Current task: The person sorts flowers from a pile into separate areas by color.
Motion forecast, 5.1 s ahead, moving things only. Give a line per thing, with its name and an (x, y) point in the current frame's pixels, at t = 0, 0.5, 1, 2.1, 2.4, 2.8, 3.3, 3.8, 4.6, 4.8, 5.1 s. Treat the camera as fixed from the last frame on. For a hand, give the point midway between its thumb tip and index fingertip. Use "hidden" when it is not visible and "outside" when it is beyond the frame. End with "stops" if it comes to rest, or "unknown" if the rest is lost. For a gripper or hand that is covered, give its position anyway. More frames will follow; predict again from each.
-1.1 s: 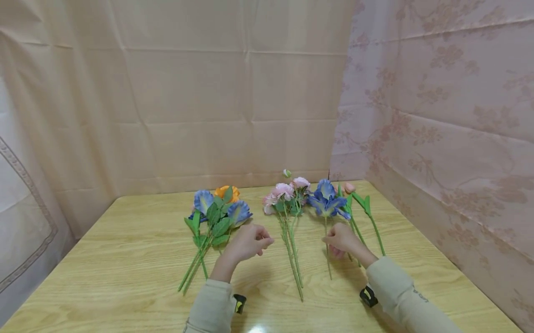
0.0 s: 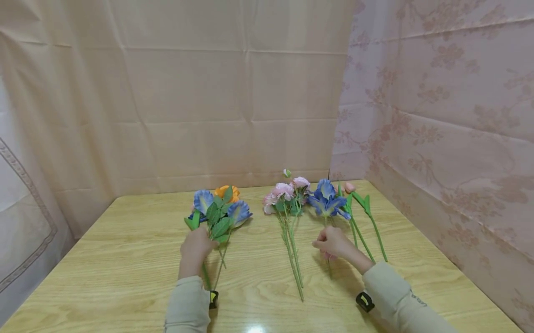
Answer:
blue iris flower: (234, 220) (234, 220) (234, 220) (228, 223) (220, 221) (207, 214) (206, 210) (219, 196) (264, 200) (271, 201) (274, 201)
left hand: (214, 244) (223, 247) (224, 256) (213, 253) (208, 253) (205, 247) (209, 241) (226, 232) (268, 237) (275, 240) (278, 240)
right hand: (317, 246) (316, 248) (316, 250) (316, 252) (316, 252) (316, 253) (315, 252) (312, 251) (280, 255) (276, 260) (279, 260)

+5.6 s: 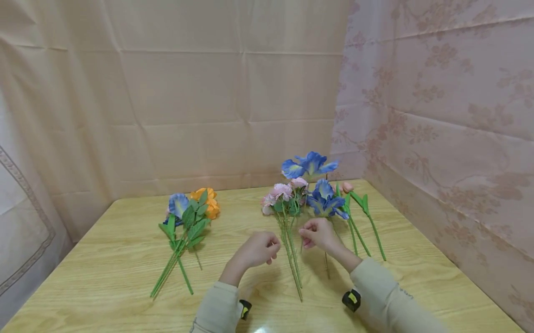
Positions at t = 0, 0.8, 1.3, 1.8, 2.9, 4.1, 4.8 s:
blue iris flower: (309, 181) (323, 198) (322, 204) stops
left hand: (281, 248) (282, 253) (282, 255) (282, 256) (247, 233) unknown
right hand: (301, 233) (323, 235) (323, 239) (324, 240) (310, 237) (309, 241) (309, 242)

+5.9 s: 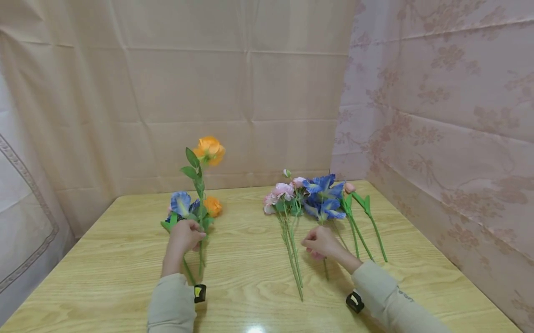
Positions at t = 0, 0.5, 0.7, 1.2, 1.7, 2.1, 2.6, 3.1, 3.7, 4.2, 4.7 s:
orange rose with leaves: (202, 198) (215, 194) (219, 194) (230, 196) (246, 198) (249, 201) (250, 215) (249, 229) stops
left hand: (204, 235) (219, 234) (224, 235) (236, 236) (252, 239) (255, 241) (256, 243) (258, 244) (258, 245) (257, 246) (251, 243)
right hand: (304, 244) (298, 246) (293, 247) (274, 255) (257, 262) (257, 264) (263, 268) (264, 274) stops

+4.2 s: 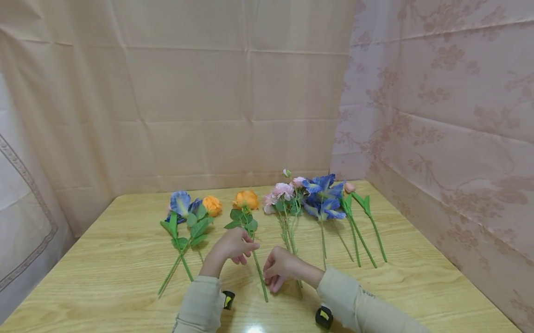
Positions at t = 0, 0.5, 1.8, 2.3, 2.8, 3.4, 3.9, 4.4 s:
pink tulip: (174, 235) (174, 235) (174, 235) (175, 236) (174, 236) (163, 225) (164, 211) (186, 207)
right hand: (264, 277) (264, 275) (269, 274) (269, 275) (269, 276) (270, 276) (270, 272) (269, 265)

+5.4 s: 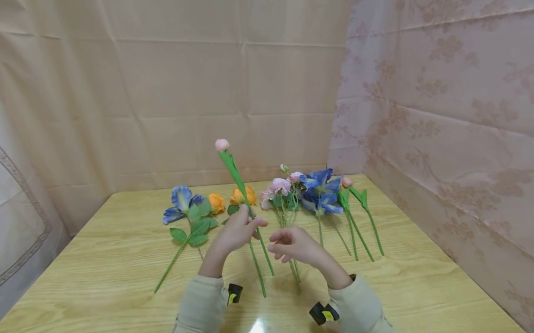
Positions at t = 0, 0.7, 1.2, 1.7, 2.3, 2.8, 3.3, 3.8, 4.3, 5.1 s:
pink tulip: (248, 203) (271, 205) (309, 204) (356, 200) (366, 210) (362, 212) (355, 214) (352, 211) stops
left hand: (259, 221) (284, 227) (291, 233) (292, 240) (292, 246) (292, 250) (292, 253) (293, 255) (284, 247) (230, 215)
right hand: (270, 245) (286, 260) (319, 252) (365, 239) (375, 236) (373, 235) (369, 240) (369, 237) (343, 229) (322, 226)

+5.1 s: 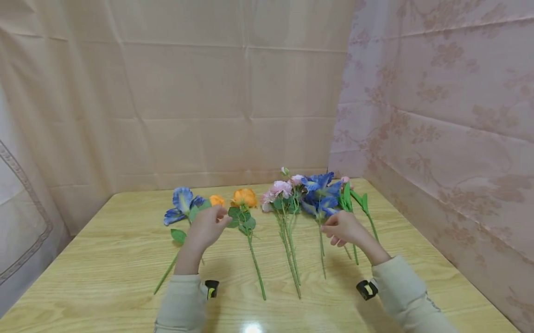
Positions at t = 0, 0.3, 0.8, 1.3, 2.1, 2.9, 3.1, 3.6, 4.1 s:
orange rose with leaves: (194, 229) (194, 229) (194, 229) (193, 232) (185, 221) (221, 202) (226, 204) (246, 208) (249, 212)
left hand: (231, 217) (202, 221) (177, 242) (178, 252) (181, 247) (224, 232) (233, 232) (254, 234) (252, 230)
right hand: (323, 229) (321, 232) (319, 235) (316, 236) (314, 238) (279, 248) (269, 251) (254, 253) (256, 249)

